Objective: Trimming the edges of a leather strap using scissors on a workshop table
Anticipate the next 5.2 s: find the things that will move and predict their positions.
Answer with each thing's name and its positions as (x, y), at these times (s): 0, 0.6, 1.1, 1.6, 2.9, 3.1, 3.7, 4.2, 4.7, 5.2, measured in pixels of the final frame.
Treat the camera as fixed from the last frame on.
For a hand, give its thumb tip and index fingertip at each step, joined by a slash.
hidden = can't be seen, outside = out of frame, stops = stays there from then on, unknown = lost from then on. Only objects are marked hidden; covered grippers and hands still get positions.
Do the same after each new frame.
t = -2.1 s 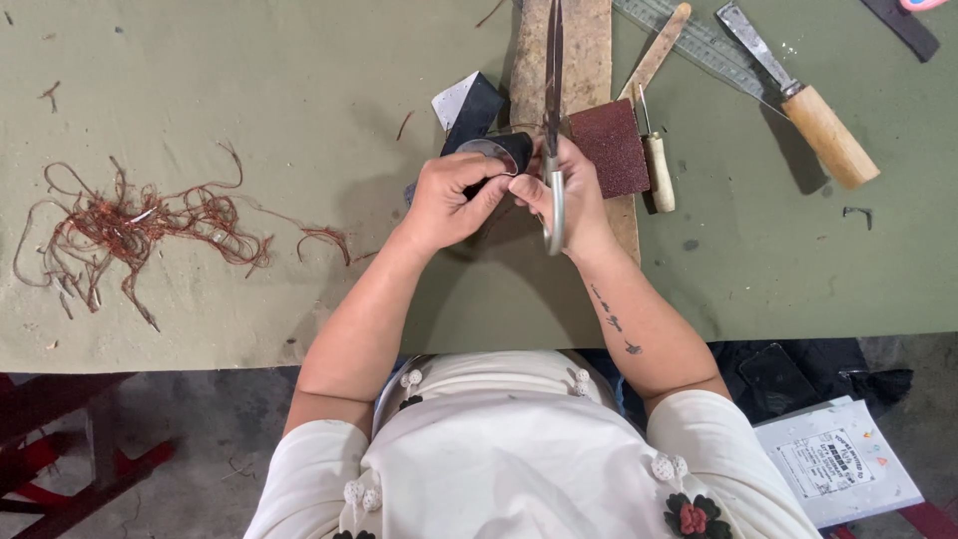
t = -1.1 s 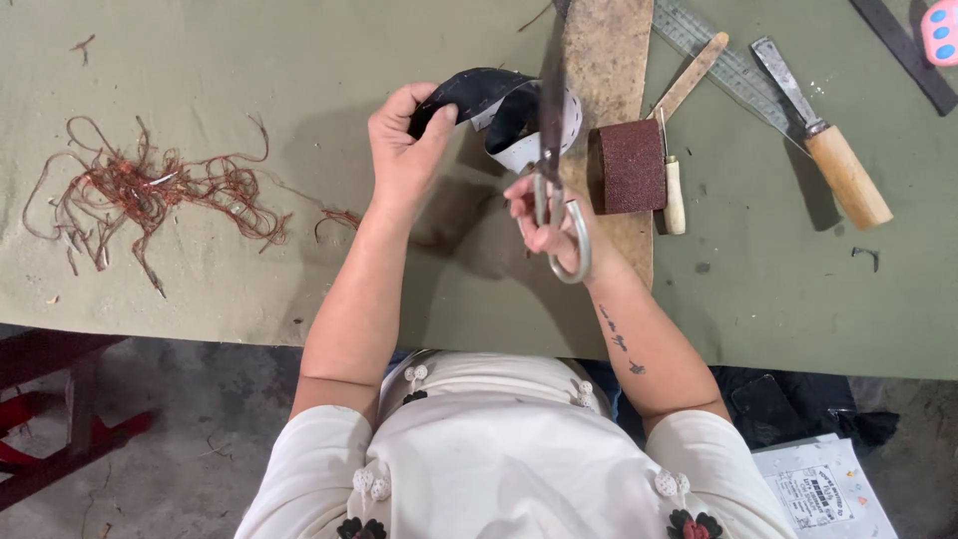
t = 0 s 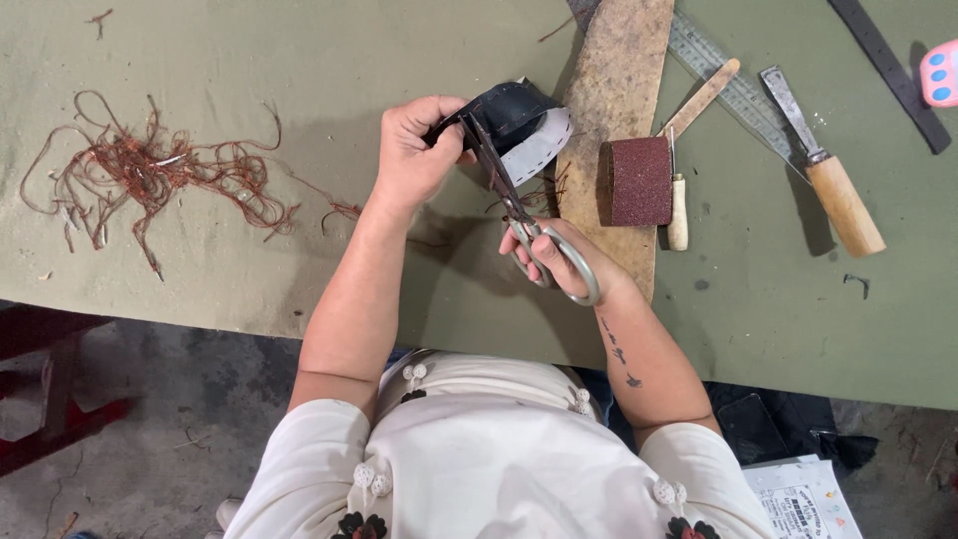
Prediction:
large metal scissors: (518, 211) (519, 211) (512, 214) (511, 219) (514, 209) (510, 214) (545, 218) (621, 171) (635, 169) (643, 173)
black leather strap with white backing: (521, 120) (524, 121) (524, 127) (525, 126) (497, 125) (501, 124) (494, 129) (513, 132) (519, 136) (521, 135)
left hand: (457, 128)/(479, 122) (468, 123)/(484, 121) (476, 132)/(485, 140) (474, 138)/(480, 152) (449, 101)/(439, 96) (456, 106)/(445, 92) (473, 117)/(471, 101) (510, 155)/(520, 144) (530, 179)/(540, 172) (529, 182)/(537, 176)
right hand: (541, 243)/(507, 256) (544, 245)/(508, 253) (522, 245)/(508, 254) (532, 266)/(501, 253) (547, 252)/(499, 251) (544, 254)/(497, 254) (547, 215)/(516, 241) (560, 188)/(568, 175) (567, 179)/(578, 169) (571, 179)/(589, 168)

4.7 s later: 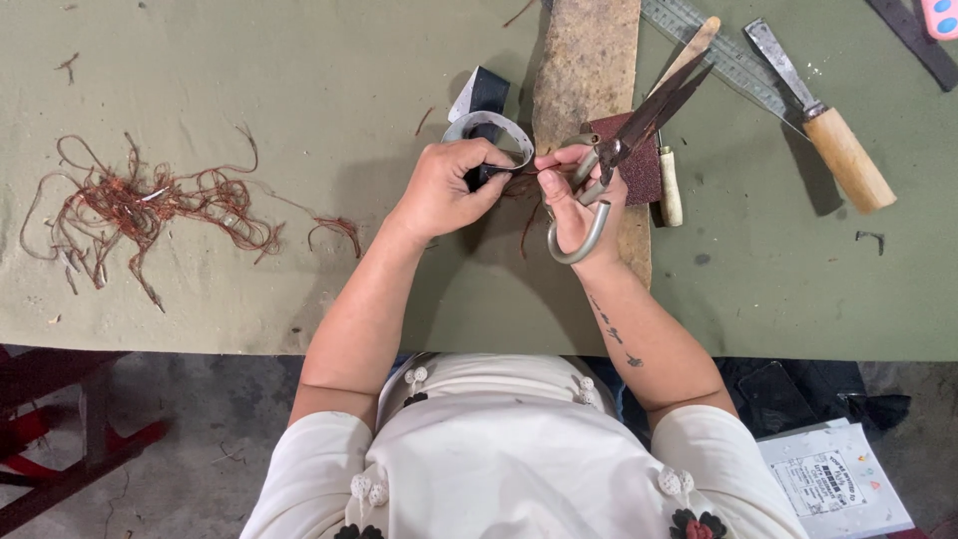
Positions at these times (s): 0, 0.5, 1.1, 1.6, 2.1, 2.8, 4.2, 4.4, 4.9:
large metal scissors: (612, 151) (621, 155) (611, 155) (619, 156) (617, 155) (624, 151) (592, 157) (589, 170) (493, 209)
black leather strap with white backing: (488, 132) (489, 131) (487, 128) (487, 130) (486, 129) (487, 121) (495, 141) (483, 109) (479, 120)
left hand: (504, 175)/(512, 167) (505, 178)/(511, 171) (503, 175)/(509, 167) (503, 175)/(509, 168) (499, 171)/(508, 165) (474, 140)/(482, 134) (464, 122)/(474, 128) (419, 95)/(427, 96) (413, 111)/(435, 97)
right hand: (543, 170)/(554, 158) (548, 170)/(565, 156) (537, 177)/(559, 159) (544, 174)/(563, 162) (543, 173)/(564, 158) (542, 181)/(559, 166) (540, 167)/(563, 152) (550, 207)/(554, 170) (530, 259)/(479, 240)

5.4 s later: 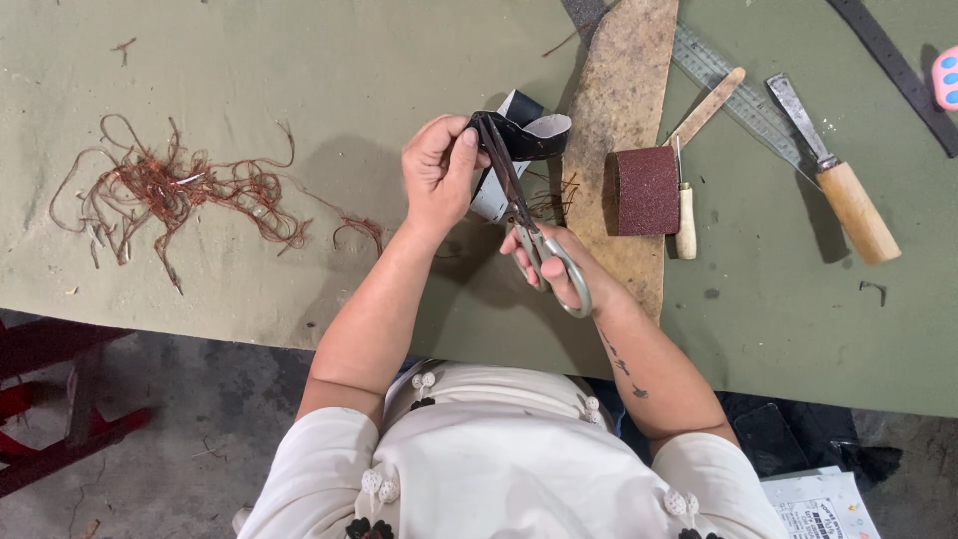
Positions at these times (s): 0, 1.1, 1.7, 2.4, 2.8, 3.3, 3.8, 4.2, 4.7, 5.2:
large metal scissors: (524, 219) (522, 225) (519, 224) (533, 210) (513, 217) (515, 214) (549, 218) (648, 180) (640, 182) (659, 185)
black leather strap with white backing: (521, 141) (525, 133) (523, 129) (504, 131) (503, 133) (504, 133) (497, 133) (521, 135) stops
left hand: (467, 128)/(484, 138) (482, 139)/(490, 160) (483, 144)/(492, 162) (465, 133)/(474, 137) (446, 129)/(448, 129) (474, 125)/(466, 105) (472, 121)/(471, 102) (518, 151)/(518, 136) (551, 188)/(559, 184) (538, 172)/(543, 166)
right hand: (556, 272)/(510, 255) (560, 290)/(504, 252) (550, 296)/(500, 253) (562, 275)/(506, 238) (550, 276)/(493, 252) (557, 271)/(495, 255) (562, 280)/(515, 250) (571, 197)/(579, 182) (567, 195)/(582, 185) (582, 192)/(594, 183)

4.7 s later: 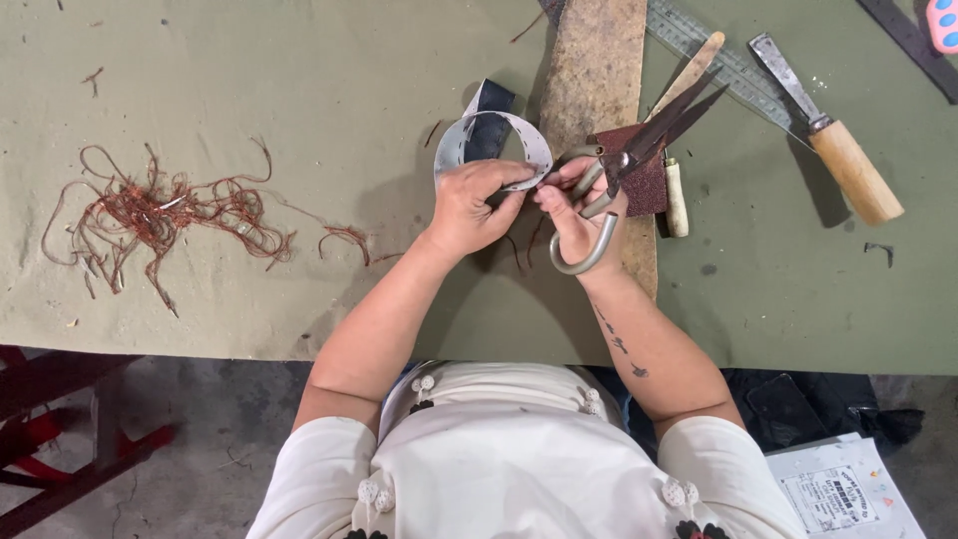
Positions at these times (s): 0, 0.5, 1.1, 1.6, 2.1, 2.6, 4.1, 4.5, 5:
large metal scissors: (617, 166) (636, 167) (617, 172) (624, 157) (507, 215) (505, 218) stops
black leather strap with white backing: (491, 132) (489, 129) (482, 142) (502, 159) (451, 146) (468, 142) stops
left hand: (526, 181)/(533, 176) (513, 165)/(517, 159) (492, 172)/(489, 162) (522, 185)/(520, 181) (407, 126)/(427, 120) (429, 131)/(448, 139) (431, 134)/(444, 132) (434, 131)/(445, 123) (442, 139)/(456, 135)
right hand: (544, 186)/(559, 174) (558, 183)/(572, 171) (548, 188)/(567, 168) (558, 175)/(575, 162) (534, 271)/(490, 246) (540, 268)/(499, 251) (539, 278)/(492, 251) stops

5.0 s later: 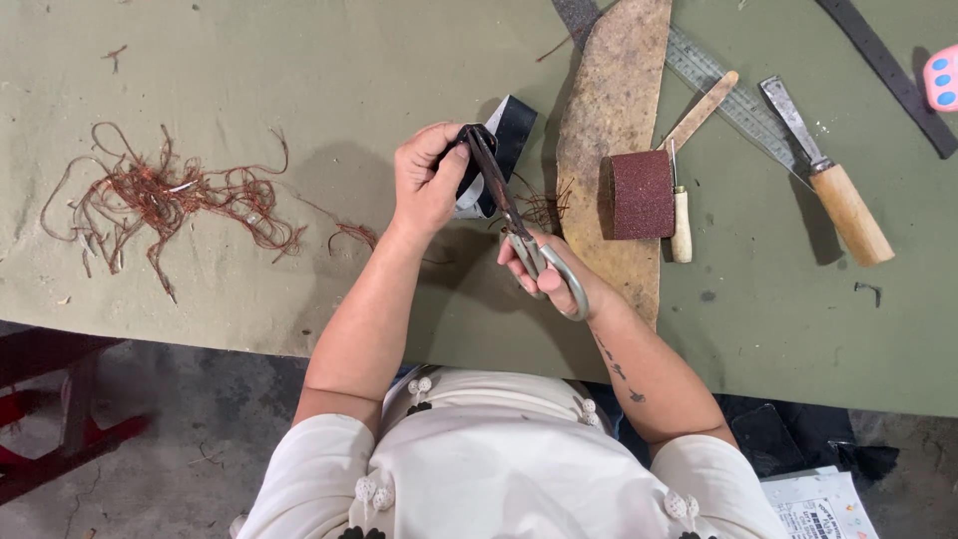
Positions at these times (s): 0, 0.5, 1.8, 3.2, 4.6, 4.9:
large metal scissors: (518, 229) (525, 229) (623, 174) (622, 177) (612, 187) (615, 185)
left hand: (471, 145)/(485, 142) (472, 151)/(483, 158) (542, 203)/(558, 196) (544, 201)/(532, 214) (544, 185)/(536, 198) (546, 191)/(540, 201)
right hand: (553, 285)/(503, 262) (564, 301)/(502, 255) (554, 204)/(574, 189) (554, 202)/(571, 187) (539, 212)/(566, 191) (548, 210)/(566, 192)

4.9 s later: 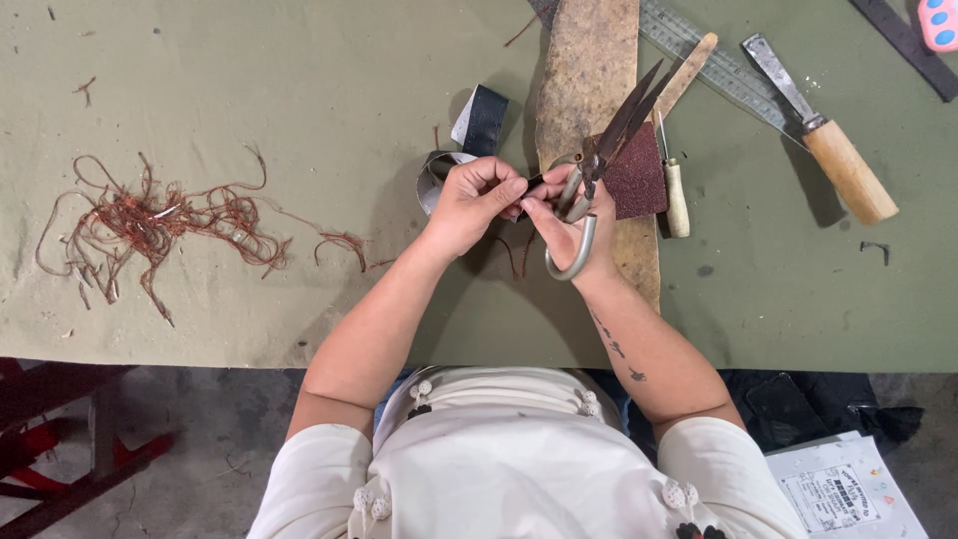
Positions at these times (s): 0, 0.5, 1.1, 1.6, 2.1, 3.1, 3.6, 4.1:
large metal scissors: (593, 168) (598, 167) (592, 183) (683, 155) (712, 161) (667, 146) (683, 138) (499, 209)
black leather strap with white backing: (464, 147) (463, 151) (481, 147) (494, 162) (509, 177) (403, 138) (398, 159) (341, 142)
left hand: (523, 180)/(519, 192) (525, 182)/(520, 200) (498, 160)/(492, 174) (553, 234)/(552, 199) (459, 178)/(488, 152) (526, 137)/(538, 100) (502, 160)/(506, 155) (444, 118)/(450, 108)
right hand: (527, 199)/(544, 179) (530, 204)/(547, 189) (523, 210)/(545, 191) (604, 162)/(630, 153) (621, 179)/(644, 161) (592, 168)/(606, 154) (606, 156)/(621, 145) (528, 262)/(481, 249)

